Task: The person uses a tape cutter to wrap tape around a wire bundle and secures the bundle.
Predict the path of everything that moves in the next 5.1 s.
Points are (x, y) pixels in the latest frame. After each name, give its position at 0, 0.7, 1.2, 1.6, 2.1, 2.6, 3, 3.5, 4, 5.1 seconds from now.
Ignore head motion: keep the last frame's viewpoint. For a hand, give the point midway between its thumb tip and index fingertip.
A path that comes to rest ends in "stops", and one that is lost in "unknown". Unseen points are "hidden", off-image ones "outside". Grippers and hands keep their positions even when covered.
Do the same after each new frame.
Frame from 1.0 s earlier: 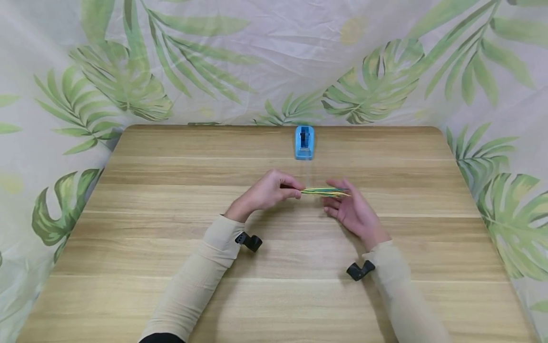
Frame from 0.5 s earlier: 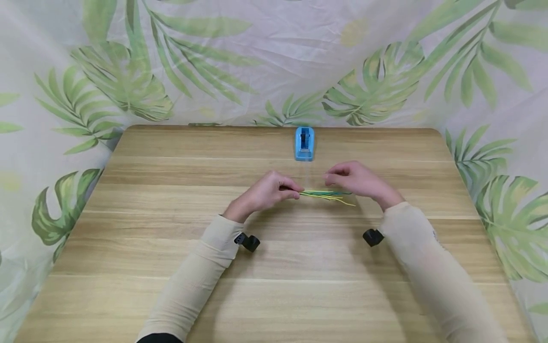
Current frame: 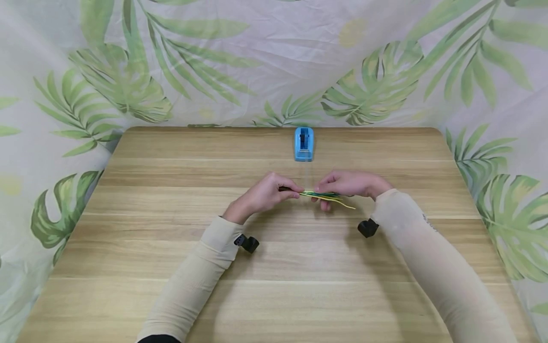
green and yellow wire bundle: (313, 194) (308, 193) (305, 194) (305, 194) (305, 192) (307, 189) stops
left hand: (291, 195) (291, 193) (285, 194) (287, 193) (286, 192) (285, 189) (284, 188) (285, 188) (283, 185) (277, 186)
right hand: (305, 195) (305, 195) (303, 194) (303, 195) (303, 192) (313, 186) stops

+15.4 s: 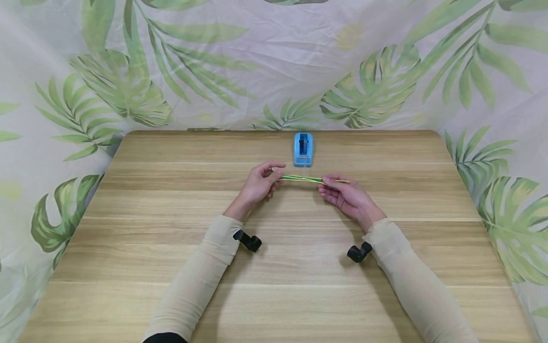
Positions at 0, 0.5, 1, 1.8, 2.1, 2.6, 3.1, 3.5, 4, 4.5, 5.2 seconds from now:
right hand: (313, 178) (313, 178) (312, 176) (312, 173) (312, 174) (313, 173) (314, 172) (314, 171) (327, 166) (313, 169) (310, 171)

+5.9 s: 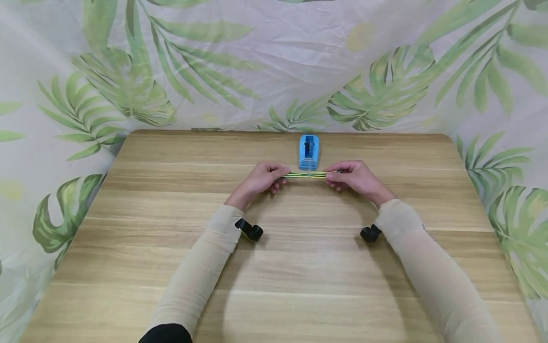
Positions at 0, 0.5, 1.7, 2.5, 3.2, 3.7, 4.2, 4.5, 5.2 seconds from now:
left hand: (280, 173) (281, 172) (282, 170) (285, 171) (284, 170) (284, 168) (285, 168) (284, 168) (286, 159)

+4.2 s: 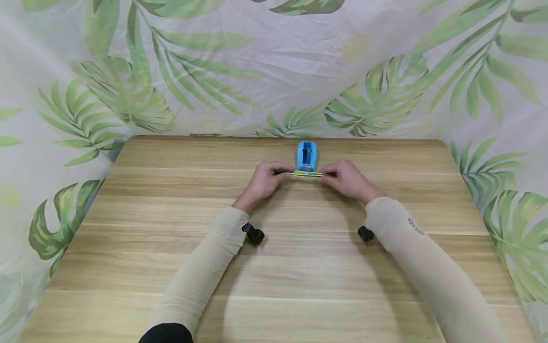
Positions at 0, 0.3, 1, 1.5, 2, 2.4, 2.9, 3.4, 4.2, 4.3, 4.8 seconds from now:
left hand: (283, 173) (283, 173) (284, 164) (293, 156) stops
right hand: (307, 179) (307, 178) (307, 178) (305, 178) (306, 178) (306, 180) (301, 180) (297, 180) (297, 184) (296, 184) (300, 188)

